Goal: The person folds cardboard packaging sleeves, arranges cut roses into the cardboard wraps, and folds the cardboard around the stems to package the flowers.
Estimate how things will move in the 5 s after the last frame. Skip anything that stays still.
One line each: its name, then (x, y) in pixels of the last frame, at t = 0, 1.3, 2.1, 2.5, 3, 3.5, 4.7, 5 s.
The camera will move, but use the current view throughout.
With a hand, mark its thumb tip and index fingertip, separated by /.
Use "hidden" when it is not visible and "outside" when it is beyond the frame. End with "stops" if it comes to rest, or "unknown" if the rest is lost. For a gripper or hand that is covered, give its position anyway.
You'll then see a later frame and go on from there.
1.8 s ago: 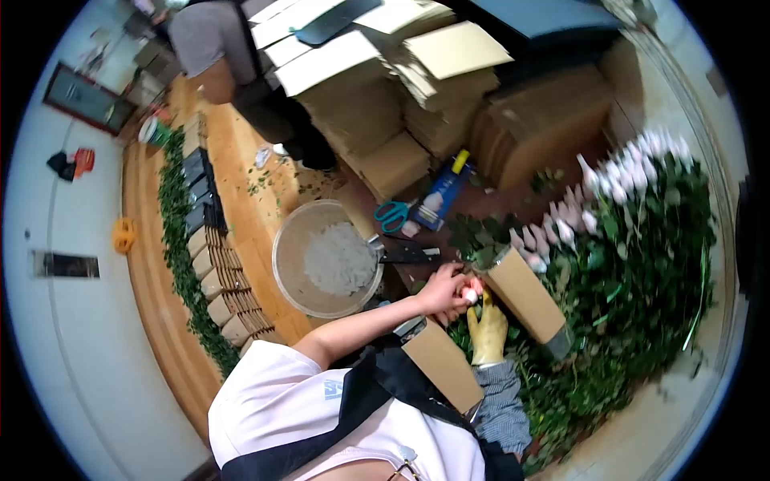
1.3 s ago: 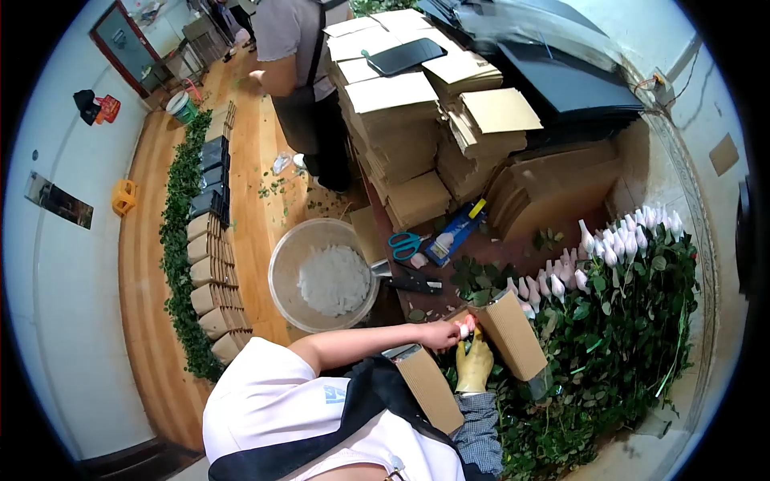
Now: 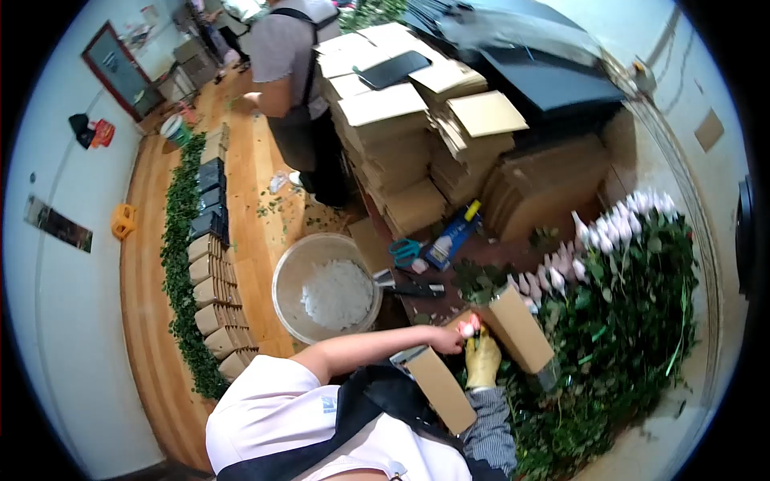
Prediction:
large corrugated cardboard sheet: hidden (558, 183) (572, 176) (612, 265) (540, 311) stops
small cardboard strip: hidden hidden hidden hidden hidden hidden (424, 303) (464, 341)
left hand: (460, 351)/(454, 351) (456, 353)/(452, 355) (456, 352)/(454, 352) (466, 339)/(457, 349) (446, 333)/(434, 330) (443, 338)/(434, 336) (423, 313)/(440, 288) (467, 331)/(458, 332)
right hand: (470, 340)/(482, 326) (499, 331)/(506, 328) (546, 178)/(556, 180) (531, 337)/(533, 344) (457, 369)/(478, 339) (457, 360)/(476, 328) (466, 356)/(476, 328) (473, 359)/(473, 355)

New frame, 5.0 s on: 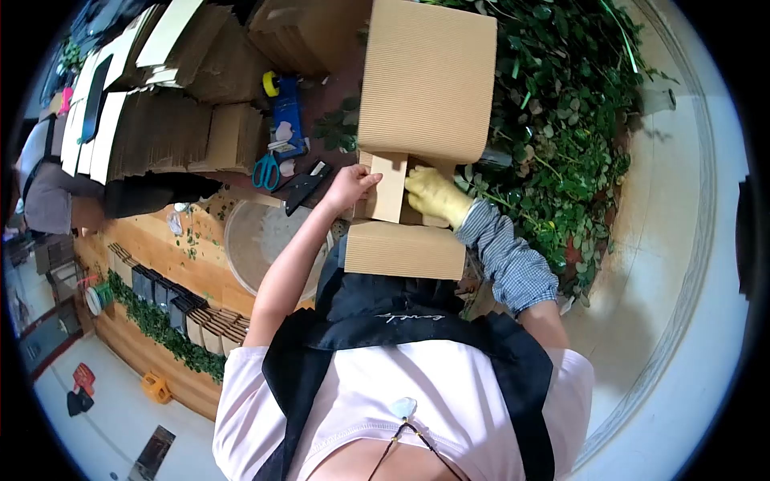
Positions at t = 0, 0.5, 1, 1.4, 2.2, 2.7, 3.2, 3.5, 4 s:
large corrugated cardboard sheet: (426, 102) (428, 102) (428, 103) (428, 99) (422, 99) (422, 121) stops
small cardboard strip: (386, 188) (385, 182) (386, 179) (385, 179) (385, 177) (379, 170) stops
long-stemmed pink rose: hidden hidden hidden hidden (565, 84) (456, 208) (444, 208) (445, 208) (431, 195)
long-stemmed pink rose: hidden hidden hidden hidden (544, 135) (544, 135) (544, 135) (524, 138) (464, 222)
left hand: (379, 177)/(373, 184) (399, 200)/(389, 189) (397, 218)/(396, 197) (396, 217)/(396, 197) (397, 217)/(393, 198) (375, 169)/(388, 173) (387, 204)/(390, 187) (391, 205)/(393, 188) (391, 198)/(388, 185)
right hand: (409, 195)/(407, 191) (406, 194)/(397, 169) (486, 206)/(496, 189) (511, 143)/(514, 132) (596, 147)/(605, 138) (498, 230)/(496, 217) (511, 211)/(518, 187) (552, 170)/(558, 166) (510, 233)/(504, 218)

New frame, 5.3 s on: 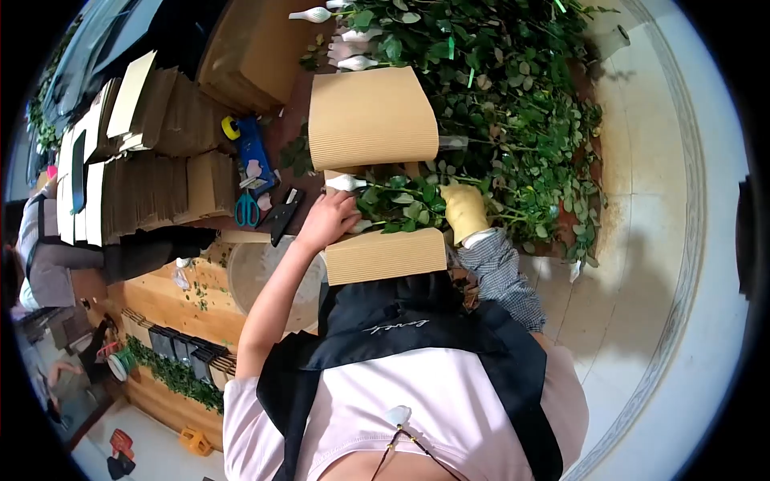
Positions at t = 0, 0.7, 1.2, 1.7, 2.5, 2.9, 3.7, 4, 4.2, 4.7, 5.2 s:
long-stemmed pink rose: (403, 210) (415, 209) (415, 209) (404, 205) (407, 208) (411, 207) (402, 204) (398, 203) (397, 201) (354, 208) (354, 208)
long-stemmed pink rose: (405, 225) (405, 225) (405, 225) (405, 225) (405, 225) (405, 225) (405, 225) (405, 225) (405, 225) (367, 222) (359, 223)
long-stemmed pink rose: (402, 190) (417, 194) (410, 195) (401, 192) (405, 196) (409, 193) (399, 190) (396, 188) (395, 187) (358, 188) (358, 188)
long-stemmed pink rose: hidden (450, 129) (473, 147) (404, 181) (408, 183) (411, 181) hidden hidden hidden (361, 174) hidden
long-stemmed pink rose: hidden hidden hidden hidden hidden (484, 93) (398, 175) (394, 172) (392, 175) (354, 172) (354, 172)
left hand: (355, 219)/(354, 203) (357, 215)/(356, 198) (357, 215)/(354, 187) (357, 217)/(351, 189) (361, 213)/(352, 183) (360, 214)/(351, 183) (360, 214)/(351, 189) (362, 212)/(352, 188) (360, 212)/(353, 187) (346, 221)/(339, 228) (328, 209)/(321, 210)
right hand: (450, 193)/(440, 185) (471, 148)/(465, 138) (518, 178)/(512, 160) (448, 193)/(448, 186) (467, 128)/(466, 120) (519, 115)/(525, 99) (447, 195)/(442, 178) (440, 199)/(436, 181) (446, 191)/(447, 168) (371, 225)/(377, 216) (361, 213)/(370, 199)

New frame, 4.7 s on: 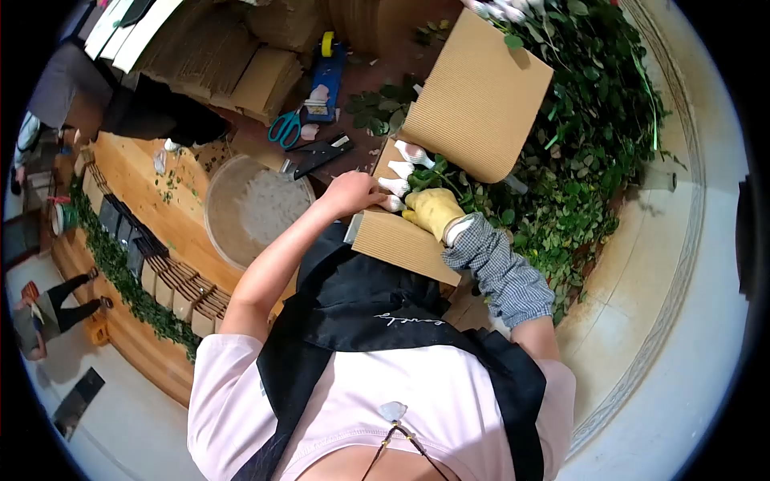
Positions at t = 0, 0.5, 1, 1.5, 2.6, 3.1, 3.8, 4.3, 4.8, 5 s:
left hand: (387, 196)/(374, 198) (378, 175)/(367, 171) (357, 156)/(352, 161) (408, 177)/(398, 179) (409, 156)/(410, 159) (392, 142)/(384, 151) (381, 148)/(378, 143) (414, 160)/(411, 172) (345, 170)/(346, 174) (269, 207)/(248, 206)
right hand: (407, 212)/(413, 207) (409, 197)/(421, 189) (417, 200)/(424, 190) (422, 191)/(434, 179) (439, 180)/(447, 176) (440, 182)/(447, 178) (439, 179)/(445, 178) (436, 177)/(443, 178) (441, 177)/(447, 178) (440, 176)/(444, 173)

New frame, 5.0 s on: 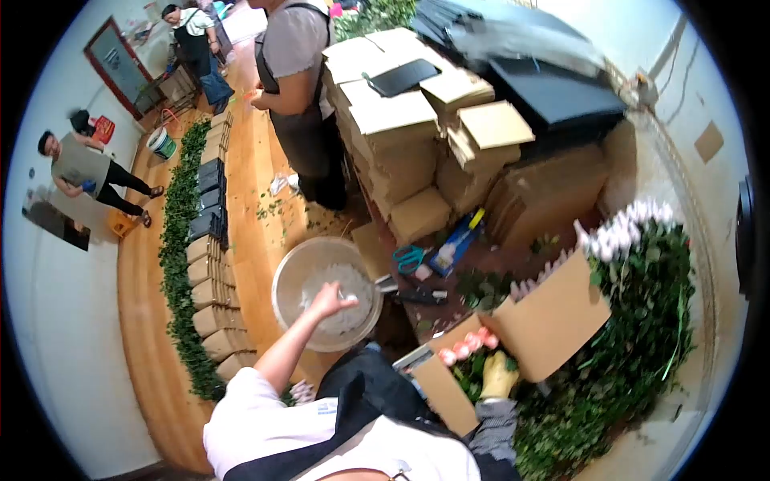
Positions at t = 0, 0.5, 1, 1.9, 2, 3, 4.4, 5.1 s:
left hand: (360, 302)/(342, 287) (404, 283)/(413, 258) (452, 357)/(450, 338) (452, 335)/(453, 338) (452, 335)/(453, 336) (452, 343)/(454, 340) (302, 370)/(297, 367) (510, 354)/(527, 332)
right hand: (492, 357)/(496, 356) (509, 374)/(524, 349) (471, 361)/(479, 365) (461, 372)/(466, 365) (460, 371)/(466, 366) (462, 369)/(471, 362) (561, 380)/(563, 377) (538, 455)/(552, 445)

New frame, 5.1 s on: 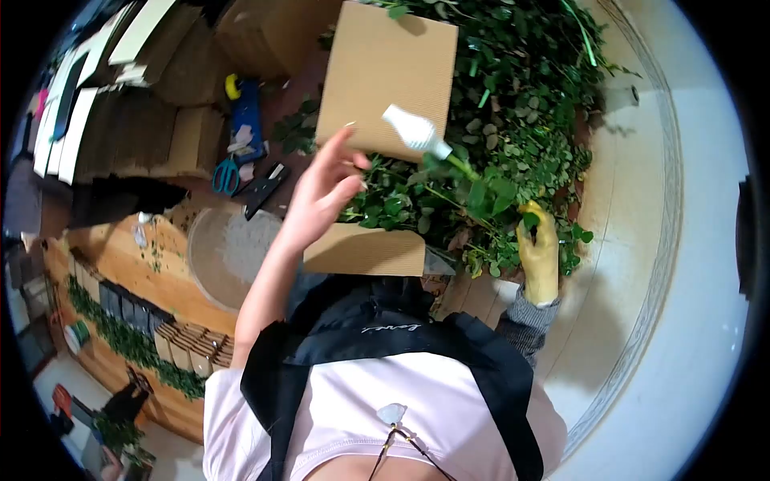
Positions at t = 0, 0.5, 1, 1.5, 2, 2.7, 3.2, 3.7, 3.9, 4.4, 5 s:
long-stemmed pink rose: (469, 176) (371, 215) (403, 219) (417, 195) (390, 218) (361, 199) (344, 203) hidden hidden hidden hidden
white mesh bud sleeve: (415, 130) (294, 200) hidden hidden hidden hidden hidden hidden hidden hidden hidden
left hand: (352, 175)/(351, 134) (253, 188)/(267, 187) (327, 238)/(322, 206) (332, 214)/(327, 188) (342, 204)/(343, 193) (378, 229)/(358, 226) (374, 227)/(358, 227) (363, 213)/(345, 203) (366, 216)/(349, 205) (346, 199)/(337, 191) (346, 183)/(335, 163)
right hand: (520, 227)/(524, 208) (469, 239)/(456, 221) (469, 236)/(457, 219) (486, 234)/(478, 212) (445, 237)/(443, 229) (378, 192)/(370, 173) (352, 203)/(354, 197) (353, 192)/(357, 186) (362, 186)/(362, 176) (358, 184)/(364, 174) (357, 179)/(352, 159)

